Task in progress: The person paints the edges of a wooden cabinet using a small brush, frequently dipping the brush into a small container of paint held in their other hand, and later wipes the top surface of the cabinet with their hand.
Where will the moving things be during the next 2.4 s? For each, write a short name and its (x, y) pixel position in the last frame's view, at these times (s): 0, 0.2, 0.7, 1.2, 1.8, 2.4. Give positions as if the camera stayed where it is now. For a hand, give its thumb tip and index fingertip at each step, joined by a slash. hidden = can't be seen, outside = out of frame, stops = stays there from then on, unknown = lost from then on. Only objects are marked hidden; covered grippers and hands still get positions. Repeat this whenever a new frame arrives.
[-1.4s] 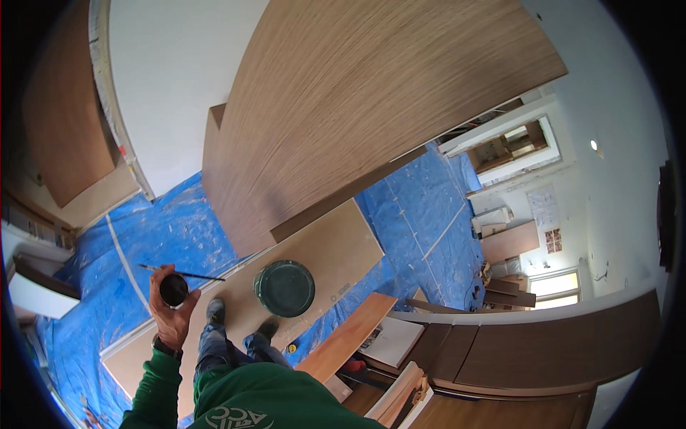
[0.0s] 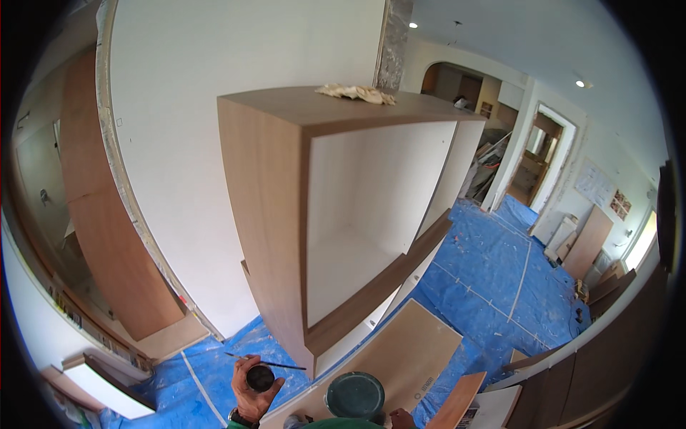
small metal paint can: (259, 378) (309, 387) (369, 393) (384, 382) (446, 314) (466, 280)
thin black-handled paintbrush: (267, 364) (315, 369) (373, 372) (389, 364) (447, 304) (501, 244)
left hand: (284, 382)/(260, 360) (333, 388)/(308, 368) (388, 390)/(366, 370) (401, 379)/(379, 360) (460, 319)/(446, 293) (469, 283)/(454, 263)
right hand: (387, 415)/(388, 413) (409, 418)/(410, 414) (443, 411)/(441, 413) (445, 396)/(443, 395) (461, 309)/(444, 301) (501, 246)/(497, 242)

